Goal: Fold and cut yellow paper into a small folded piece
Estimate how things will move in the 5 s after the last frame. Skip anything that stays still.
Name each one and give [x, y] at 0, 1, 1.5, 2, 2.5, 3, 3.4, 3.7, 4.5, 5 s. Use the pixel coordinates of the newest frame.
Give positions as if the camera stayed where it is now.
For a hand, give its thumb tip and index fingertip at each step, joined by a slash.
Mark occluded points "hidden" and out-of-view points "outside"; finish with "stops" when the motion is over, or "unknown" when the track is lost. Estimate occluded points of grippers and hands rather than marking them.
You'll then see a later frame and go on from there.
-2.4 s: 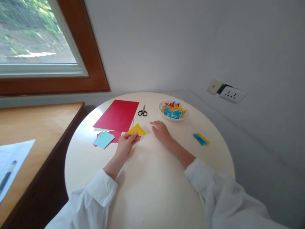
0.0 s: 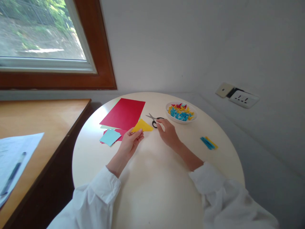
folded yellow paper triangle: [142, 126] [151, 138] [153, 140] [153, 145] [149, 140] [151, 145] [152, 145] [153, 142] [152, 136] [152, 137]
left hand: [143, 130]/[140, 129] [150, 136]/[149, 134] [152, 140]/[151, 139] [153, 142]/[153, 143] [150, 137]/[148, 139] [153, 141]/[152, 144] [150, 142]/[150, 144] [148, 140]/[147, 141] [152, 138]/[150, 138] [152, 140]/[153, 141]
right hand: [158, 123]/[155, 121] [157, 140]/[154, 139] [157, 140]/[156, 140] [157, 142]/[156, 144] [166, 135]/[164, 136] [157, 141]/[156, 143] [159, 141]/[158, 143] [161, 138]/[160, 141] [161, 137]/[159, 134] [162, 135]/[159, 132]

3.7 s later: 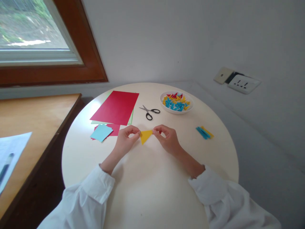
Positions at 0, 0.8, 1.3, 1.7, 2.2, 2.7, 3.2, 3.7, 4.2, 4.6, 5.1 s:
folded yellow paper triangle: [145, 135] [144, 129] [144, 130] [145, 134] [145, 135] [146, 132] [146, 131] [143, 128] [140, 128] [138, 126] [136, 125]
black-handled scissors: [149, 111] [149, 111] [149, 111] [149, 111] [149, 111] [149, 111] [149, 111] [149, 112] [153, 117] [159, 125] [164, 133]
left hand: [140, 133]/[140, 135] [143, 131]/[143, 131] [144, 133]/[145, 134] [145, 137]/[147, 137] [146, 132]/[146, 141] [148, 136]/[148, 137] [147, 134]/[147, 135] [144, 131]/[144, 131] [143, 131]/[141, 135] [141, 130]/[140, 131] [137, 129]/[136, 134]
right hand: [153, 131]/[153, 133] [153, 129]/[152, 127] [154, 128]/[152, 125] [150, 132]/[149, 128] [150, 133]/[149, 129] [151, 131]/[152, 128] [156, 126]/[154, 125] [152, 117]/[153, 112] [154, 121]/[157, 120] [161, 132]/[164, 135] [163, 144]/[166, 146]

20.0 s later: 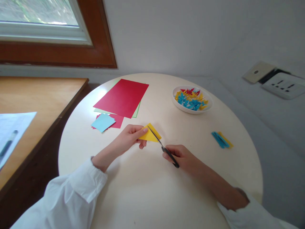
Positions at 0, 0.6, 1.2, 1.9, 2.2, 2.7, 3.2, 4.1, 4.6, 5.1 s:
folded yellow paper triangle: [150, 134] [150, 135] [150, 137] [146, 127] [145, 124] [141, 120] [140, 120] [138, 120] stops
black-handled scissors: [163, 147] [163, 147] [163, 146] [172, 130] [172, 131] [174, 129] stops
narrow yellow paper strip: hidden hidden [155, 131] [152, 141] [152, 141] [152, 141] [152, 143] [240, 129] [232, 136] [229, 136]
left hand: [149, 129]/[147, 141] [150, 129]/[147, 141] [150, 130]/[149, 142] [150, 132]/[150, 135] [147, 127]/[149, 129] [139, 118]/[143, 120] [139, 117]/[144, 117] [140, 124]/[142, 120] stops
right hand: [160, 154]/[170, 159] [160, 154]/[171, 159] [160, 152]/[171, 159] [169, 139]/[171, 144] [177, 134]/[175, 131] [180, 132]/[178, 129] [152, 146]/[150, 140] [233, 127]/[227, 124] [231, 138]/[224, 132] [232, 139]/[225, 133]

